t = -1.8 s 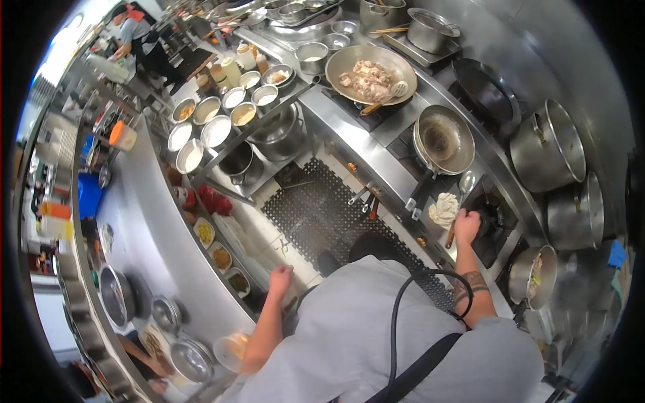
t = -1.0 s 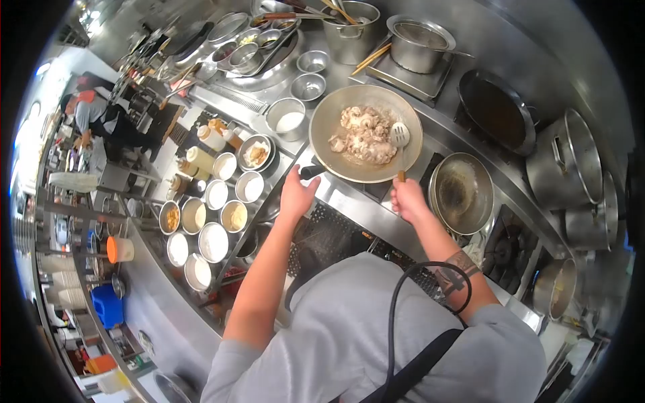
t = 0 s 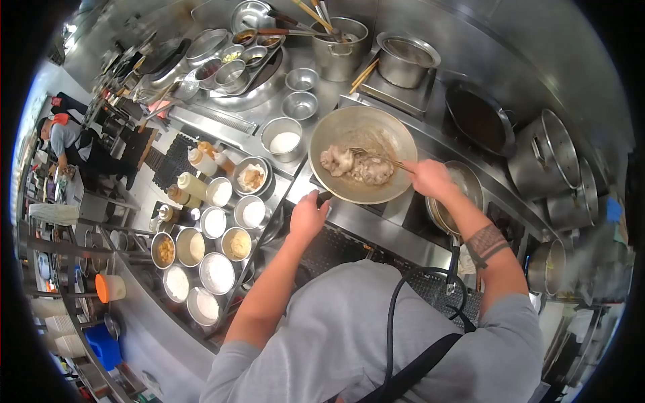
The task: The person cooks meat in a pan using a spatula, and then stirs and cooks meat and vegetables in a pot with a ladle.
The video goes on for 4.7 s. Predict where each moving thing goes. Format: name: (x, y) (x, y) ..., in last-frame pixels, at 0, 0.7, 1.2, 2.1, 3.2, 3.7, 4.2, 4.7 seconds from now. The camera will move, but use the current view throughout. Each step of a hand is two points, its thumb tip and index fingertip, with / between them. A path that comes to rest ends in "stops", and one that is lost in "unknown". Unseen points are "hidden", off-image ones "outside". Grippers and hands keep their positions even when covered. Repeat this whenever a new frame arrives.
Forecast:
slotted spatula with wooden handle: (383, 159) (400, 176) (397, 141) (386, 180) (370, 181) (378, 165) (381, 166) (399, 179)
left hand: (327, 202)/(318, 198) (333, 205)/(325, 201) (331, 206)/(322, 203) (327, 206)/(318, 202) (326, 210)/(318, 202) (330, 209)/(321, 199) (329, 207)/(319, 201) (342, 212)/(331, 211)
right hand: (414, 176)/(407, 166) (424, 202)/(418, 183) (416, 176)/(417, 161) (397, 197)/(395, 199) (385, 187)/(387, 194) (407, 178)/(405, 178) (399, 190)/(385, 174) (418, 208)/(418, 191)

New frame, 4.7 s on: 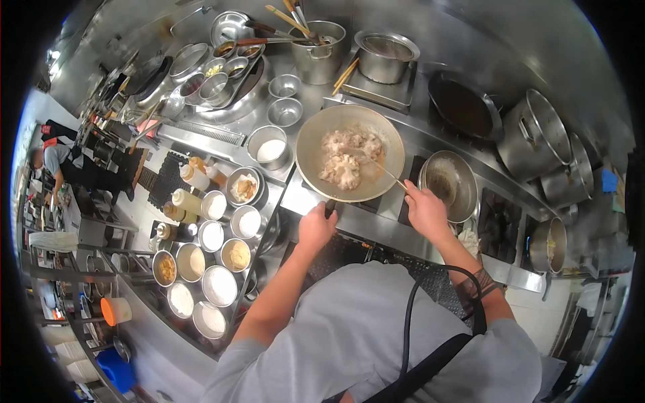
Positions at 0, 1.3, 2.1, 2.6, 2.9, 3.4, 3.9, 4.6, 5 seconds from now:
steel ladle with dark handle: hidden (481, 240) (491, 246) (496, 242) (491, 237) (560, 282) (582, 282) (568, 241) (579, 252)
slotted spatula with wooden handle: (389, 174) (396, 212) (398, 223) (398, 223) hidden hidden hidden hidden hidden
left hand: (335, 213)/(325, 213) (286, 307)/(281, 303) (483, 269)/(474, 271) (486, 265)/(485, 268) (486, 260)/(485, 260) (548, 306)/(546, 303) (563, 304)/(561, 297) (547, 293)/(544, 284) (546, 292)/(543, 288)
right hand: (410, 201)/(408, 184) (391, 242)/(394, 246) (476, 379)/(471, 379) (500, 352)/(496, 354) (515, 349)/(512, 351) (553, 309)/(550, 312) (568, 294)/(565, 295) (569, 239)/(567, 238) (587, 250)/(585, 247)

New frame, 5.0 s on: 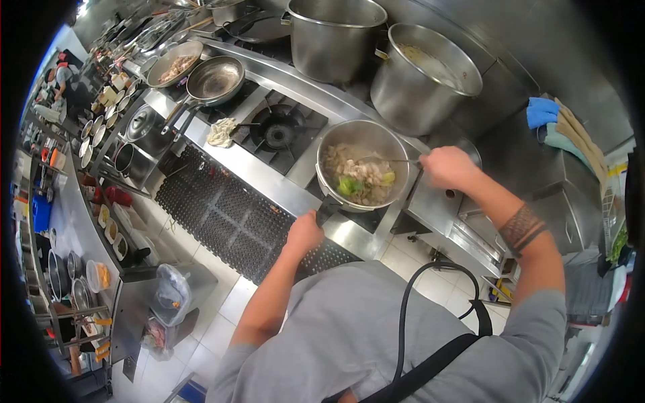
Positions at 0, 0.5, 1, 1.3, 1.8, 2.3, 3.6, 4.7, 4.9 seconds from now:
steel ladle with dark handle: (395, 161) (394, 158) (383, 157) (401, 149) (385, 163) (403, 173) hidden (390, 196) (400, 182)
right hand: (437, 173)/(432, 169) (414, 156)/(415, 158) (404, 162)/(404, 160) (446, 157)/(444, 152) (404, 168)/(405, 168) (417, 188)/(426, 186) (402, 168)/(405, 166) (414, 220)/(409, 233) (416, 212)/(418, 217)

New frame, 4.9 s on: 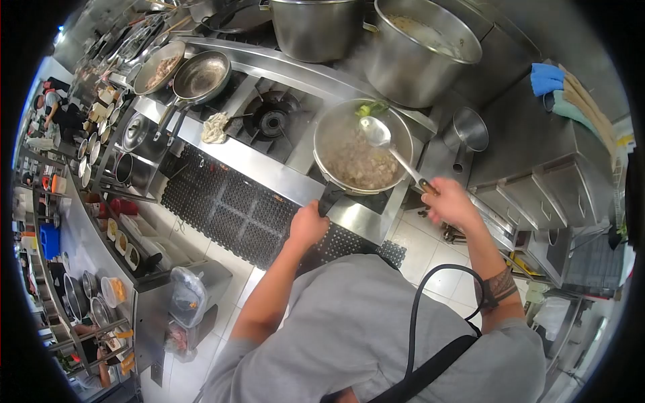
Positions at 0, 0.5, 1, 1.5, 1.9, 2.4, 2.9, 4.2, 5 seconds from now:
steel ladle with dark handle: (403, 163) (384, 148) (418, 153) (394, 162) (396, 159) (401, 147) (392, 159) (416, 165) (389, 155)
right hand: (423, 193)/(425, 198) (399, 172)/(398, 167) (441, 174)/(432, 162) (414, 180)/(410, 173) (426, 178)/(422, 175) (430, 169)/(423, 160) (415, 172)/(410, 164) (444, 193)/(442, 175) (403, 178)/(399, 172)

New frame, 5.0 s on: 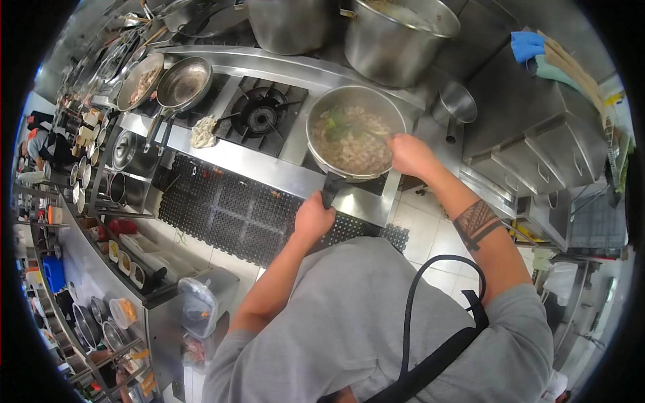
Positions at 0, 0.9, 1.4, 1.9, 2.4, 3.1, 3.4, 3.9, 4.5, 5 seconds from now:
steel ladle with dark handle: (381, 136) (392, 131) (380, 115) (404, 133) (393, 162) (394, 150) (396, 165) stops
left hand: (331, 209)/(320, 203) (339, 208)/(314, 194) (322, 281)/(305, 280) (319, 343)/(323, 346) (307, 316)/(307, 319) (324, 293)/(322, 294) (323, 288)/(319, 288) (383, 307)/(384, 296) (515, 302)/(525, 294) (486, 344)/(489, 340)
right hand: (399, 154)/(394, 149) (431, 150)/(425, 135) (417, 131)/(409, 125) (425, 168)/(422, 157) (408, 201)/(411, 189) (429, 191)/(429, 175) (440, 264)/(446, 259) (511, 345)/(520, 343) (519, 323)/(532, 318) (489, 337)/(488, 334)

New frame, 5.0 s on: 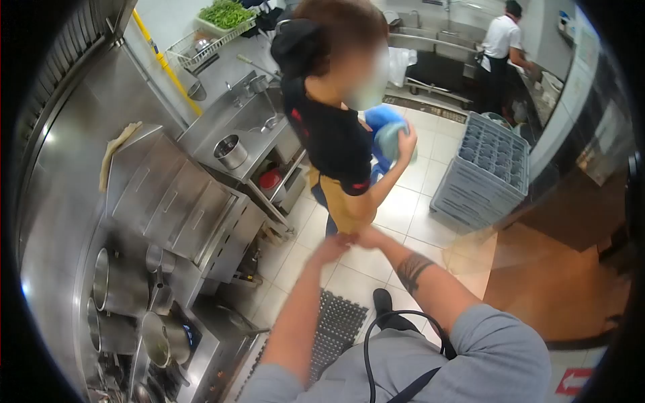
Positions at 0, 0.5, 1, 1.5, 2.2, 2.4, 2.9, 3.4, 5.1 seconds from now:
left hand: (351, 248)/(352, 239) (286, 393)/(288, 393) (317, 364)/(319, 361) (294, 382)/(295, 380) (300, 362)/(302, 359) (293, 381)/(296, 380) outside/(313, 402) outside outside
right hand: (350, 238)/(349, 237) (429, 377)/(433, 380) (315, 332)/(323, 328) (408, 320)/(411, 321) (320, 261)/(320, 261) (296, 288)/(296, 288) (281, 301)/(283, 299) (238, 343)/(241, 341) (239, 352)/(242, 348)

